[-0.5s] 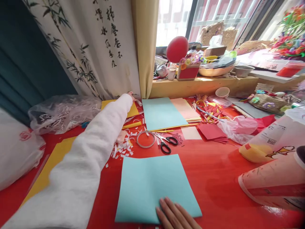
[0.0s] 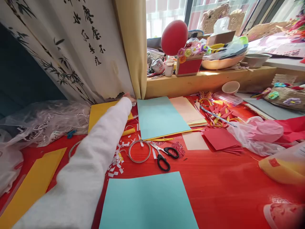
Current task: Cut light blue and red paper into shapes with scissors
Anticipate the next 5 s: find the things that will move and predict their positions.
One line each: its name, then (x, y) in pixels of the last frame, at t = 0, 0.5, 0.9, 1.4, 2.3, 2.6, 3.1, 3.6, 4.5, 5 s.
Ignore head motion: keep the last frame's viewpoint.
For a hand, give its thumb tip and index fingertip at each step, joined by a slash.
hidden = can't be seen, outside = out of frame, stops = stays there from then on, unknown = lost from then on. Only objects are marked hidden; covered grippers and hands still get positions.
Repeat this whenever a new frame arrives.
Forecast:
light blue paper sheet with center fold: (147, 226) (147, 224) outside outside (147, 225) (146, 223) (147, 224) (146, 222) stops
glue stick with yellow cap: (132, 101) (152, 122) (221, 173) (222, 172) (226, 176) stops
left hand: (138, 101)/(133, 96) (169, 140)/(164, 132) (216, 179)/(206, 169) (221, 189)/(213, 168) outside outside outside outside outside outside

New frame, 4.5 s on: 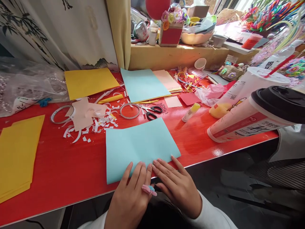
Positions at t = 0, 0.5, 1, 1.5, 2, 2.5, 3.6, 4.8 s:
light blue paper sheet with center fold: (140, 148) (141, 147) (141, 149) (141, 150) (142, 149) (141, 150) (144, 156) (143, 136)
left hand: (151, 184)/(152, 167) (127, 197)/(135, 178) (110, 212)/(121, 189) (115, 199)/(120, 181) (174, 184)/(175, 165) (136, 198)/(141, 179) (99, 217)/(112, 194) (115, 145)/(113, 137)
right hand: (157, 182)/(152, 167) (180, 171)/(170, 163) (182, 172)/(173, 163) (183, 174)/(175, 163) (187, 167)/(179, 158) (186, 168)/(178, 158) (192, 169)/(182, 158) (164, 150)/(155, 145)

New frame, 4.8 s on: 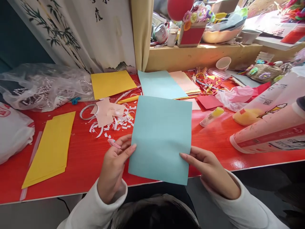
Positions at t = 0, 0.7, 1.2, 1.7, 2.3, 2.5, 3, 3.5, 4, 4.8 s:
light blue paper sheet with center fold: (162, 138) (168, 148) (144, 147) (158, 159) (161, 163) (163, 163) (162, 165) (168, 165) (170, 165) (166, 166)
left hand: (135, 143)/(132, 135) (168, 195)/(163, 161) (101, 164)/(96, 153) (131, 155)/(139, 137) (153, 153)/(154, 133) (153, 153)/(153, 133) (158, 152)/(154, 132) (162, 151)/(154, 132) unknown
right hand: (182, 154)/(173, 148) (180, 155)/(179, 154) (187, 150)/(184, 156) (216, 142)/(220, 117) (157, 144)/(156, 126) (157, 143)/(153, 128) stops

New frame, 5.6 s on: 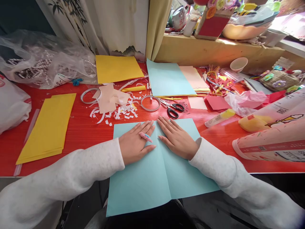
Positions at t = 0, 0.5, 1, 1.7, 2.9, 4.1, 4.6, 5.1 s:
light blue paper sheet with center fold: (162, 158) (162, 160) (168, 159) hidden (168, 161) (161, 151) stops
left hand: (156, 146)/(155, 127) (161, 151)/(159, 129) (165, 150)/(159, 129) unknown

